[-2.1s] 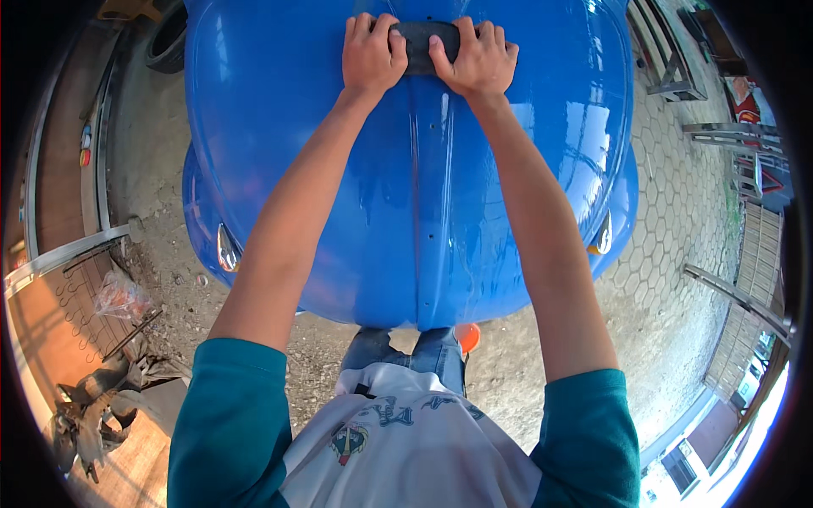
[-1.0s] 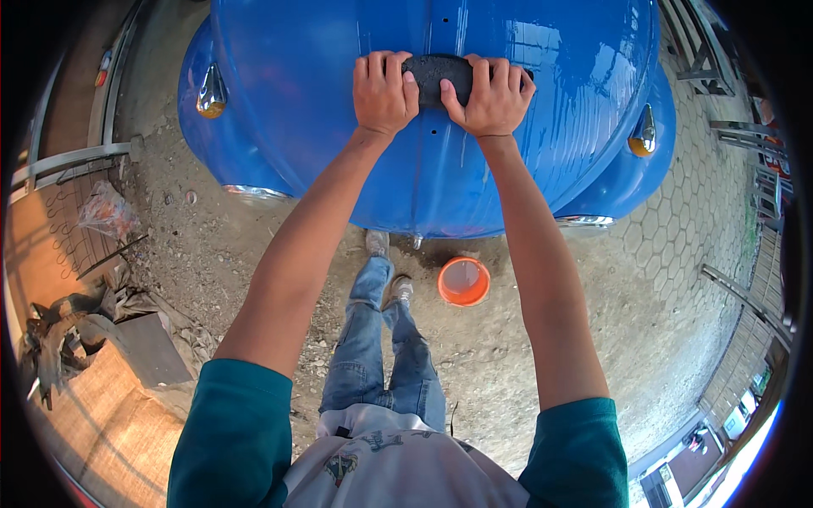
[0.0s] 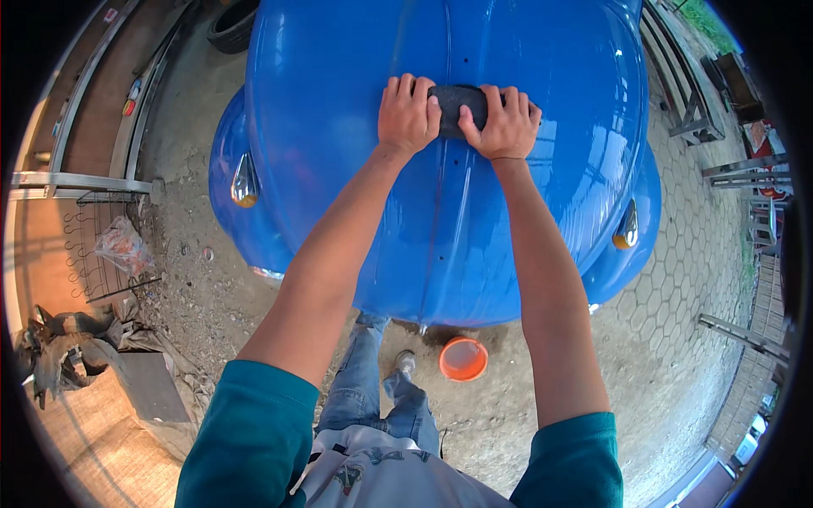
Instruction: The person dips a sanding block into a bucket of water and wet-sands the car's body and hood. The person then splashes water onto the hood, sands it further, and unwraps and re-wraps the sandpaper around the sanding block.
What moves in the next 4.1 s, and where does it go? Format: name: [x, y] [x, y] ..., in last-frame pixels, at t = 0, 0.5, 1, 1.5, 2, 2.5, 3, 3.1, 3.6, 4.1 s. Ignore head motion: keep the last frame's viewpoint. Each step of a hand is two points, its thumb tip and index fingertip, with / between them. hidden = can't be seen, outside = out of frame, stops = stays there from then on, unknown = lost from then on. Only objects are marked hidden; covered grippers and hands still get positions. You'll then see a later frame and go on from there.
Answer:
black sanding block wrapped in sandpaper: [457, 110] outside outside [460, 11] [366, 166] [284, 320] [266, 312] [256, 270] [254, 166] [242, 173]
left hand: [435, 98]/[432, 89] outside outside [459, 19]/[457, 14] [377, 157]/[375, 146] [290, 257]/[288, 257] [285, 236]/[283, 230] [268, 202]/[268, 195] [265, 165]/[270, 156] [360, 339]/[367, 344]
right hand: [463, 106]/[483, 92] outside outside [486, 31]/[506, 28] [407, 205]/[415, 159] [327, 323]/[329, 287] [301, 327]/[328, 285] [288, 292]/[321, 256] [280, 211]/[307, 192] [413, 403]/[410, 395]

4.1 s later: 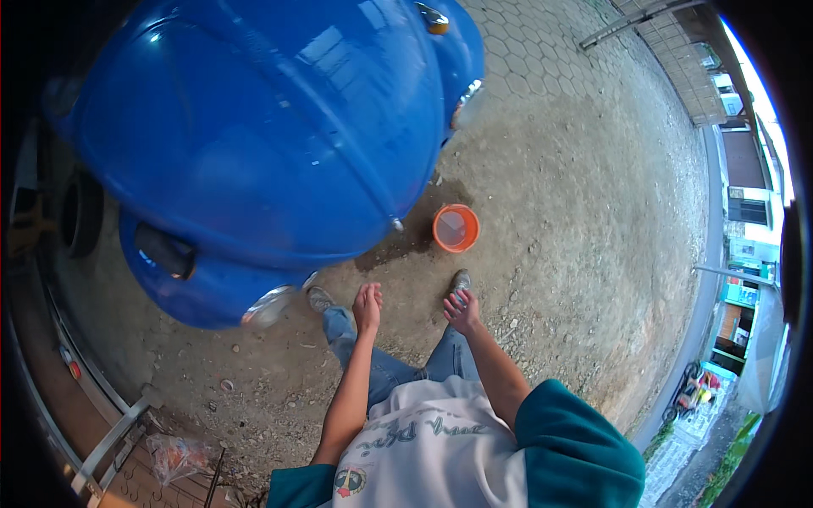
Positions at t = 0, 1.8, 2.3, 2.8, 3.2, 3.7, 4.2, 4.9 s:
left hand: [367, 281]/[376, 281] [325, 50]/[321, 32] [449, 226]/[451, 224] [432, 241]/[439, 235] [426, 214]/[431, 203] [366, 115]/[367, 100] [434, 236]/[436, 240] [438, 232]/[449, 221]
right hand: [461, 288]/[453, 288] [404, 15]/[363, 16] [473, 223]/[459, 222] [456, 235]/[448, 231] [455, 193]/[441, 197] [410, 52]/[382, 48] [462, 227]/[454, 227] [473, 219]/[465, 222]

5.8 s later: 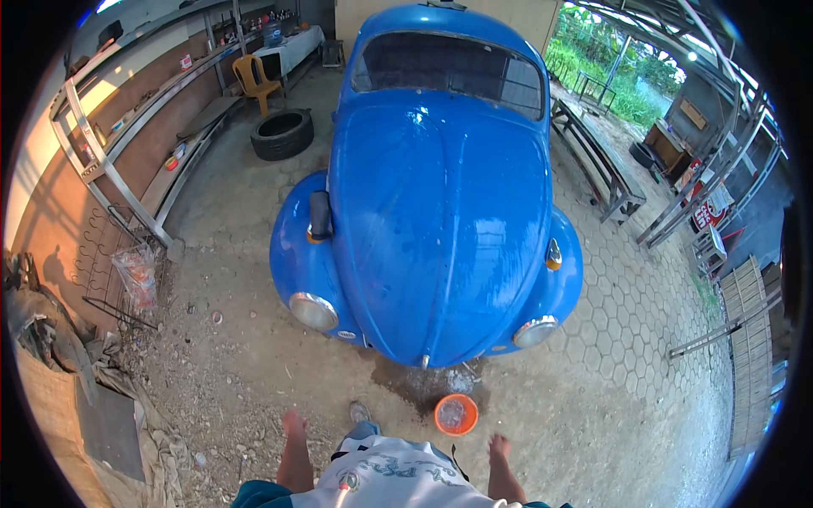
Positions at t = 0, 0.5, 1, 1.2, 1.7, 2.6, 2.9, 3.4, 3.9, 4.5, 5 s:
black sanding block wrapped in sandpaper: [320, 213] [320, 213] [320, 213] [314, 226] [329, 220] [443, 201] [404, 167] [419, 167] [441, 182] [432, 165] [412, 146]
left hand: [296, 410]/[298, 412] [288, 374]/[290, 387] [309, 236]/[298, 239] [309, 228]/[295, 231] [329, 236]/[320, 233] [386, 221]/[386, 206] [384, 221]/[383, 207] [386, 222]/[386, 208] [395, 223]/[395, 207] [372, 185]/[371, 173] [370, 188]/[366, 177]
right hand: [495, 433]/[493, 433] [463, 350]/[463, 355] [378, 281]/[375, 275] [386, 299]/[384, 294] [355, 246]/[367, 227] [434, 207]/[456, 200] [396, 179]/[407, 165] [413, 176]/[426, 164] [434, 186]/[452, 178] [431, 165]/[449, 156] [406, 154]/[416, 142]

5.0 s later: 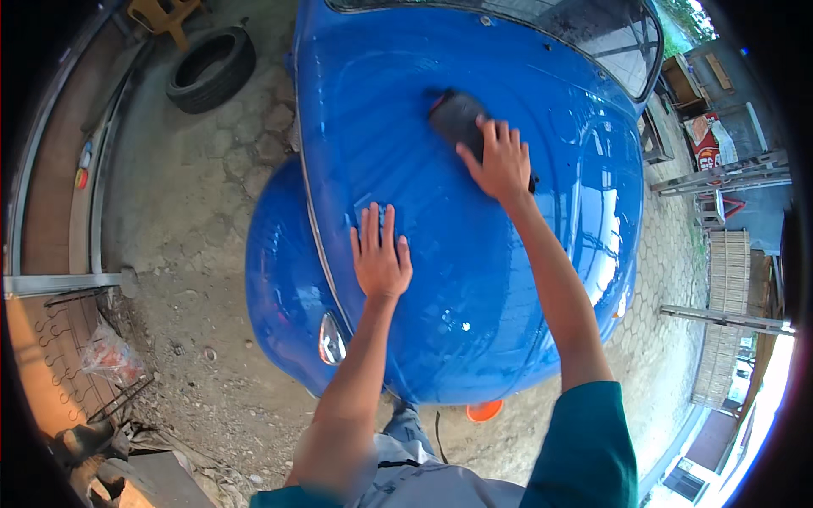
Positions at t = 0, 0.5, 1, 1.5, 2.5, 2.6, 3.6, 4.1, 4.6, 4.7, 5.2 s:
black sanding block wrapped in sandpaper: [478, 137] [472, 68] [417, 43] [365, 129] [443, 141] [414, 182] [425, 279] [435, 337] [436, 353] [436, 352] [439, 387]
right hand: [461, 148]/[482, 122] [447, 80]/[464, 58] [400, 51]/[412, 28] [360, 137]/[349, 107] [429, 154]/[444, 122] [403, 201]/[407, 166] [431, 273]/[438, 263] [442, 333]/[447, 324] [444, 348]/[449, 340] [444, 350]/[450, 342] [444, 386]/[449, 376]

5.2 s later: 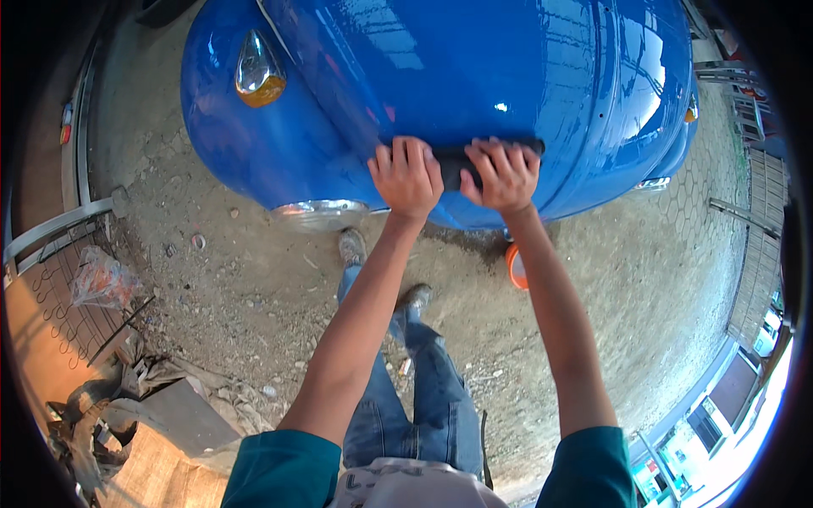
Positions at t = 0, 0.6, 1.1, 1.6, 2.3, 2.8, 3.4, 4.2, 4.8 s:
black sanding block wrapped in sandpaper: [455, 168] [452, 123] outside outside hidden hidden hidden outside outside
left hand: [425, 142]/[420, 146] [421, 93]/[417, 95] outside outside unknown
right hand: [464, 166]/[470, 148] [464, 119]/[472, 103] outside outside unknown

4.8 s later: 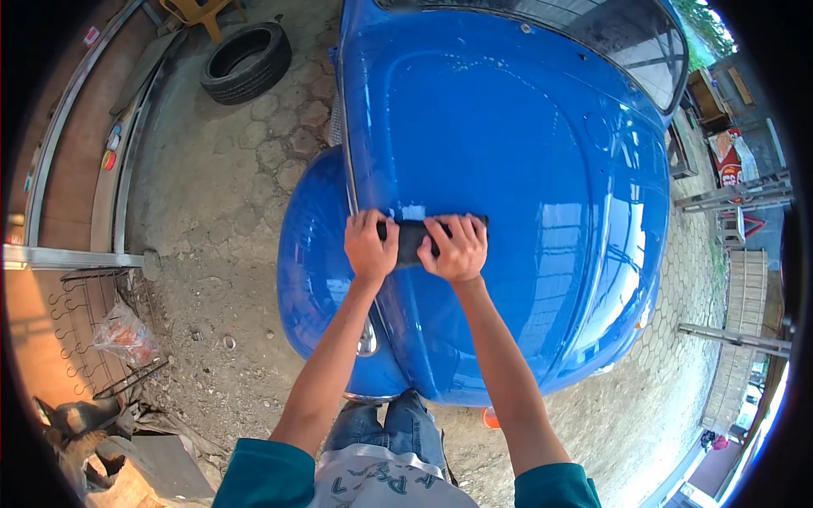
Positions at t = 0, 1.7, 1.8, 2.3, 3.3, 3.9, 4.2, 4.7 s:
black sanding block wrapped in sandpaper: [414, 243] [390, 290] [396, 300] [472, 357] [513, 366] [532, 335] [547, 315] [580, 243]
left hand: [390, 220]/[384, 223] [356, 267]/[353, 268] [367, 280]/[363, 280] [448, 334]/[455, 315] [416, 329]/[434, 297] [445, 324]/[439, 289] [469, 279]/[468, 248] [484, 284]/[481, 255]
right hand: [429, 236]/[430, 221] [379, 297]/[379, 273] [389, 316]/[388, 290] [457, 365]/[486, 358] [497, 368]/[531, 366] [516, 335]/[554, 322] [533, 307]/[570, 298] [570, 231]/[600, 227]

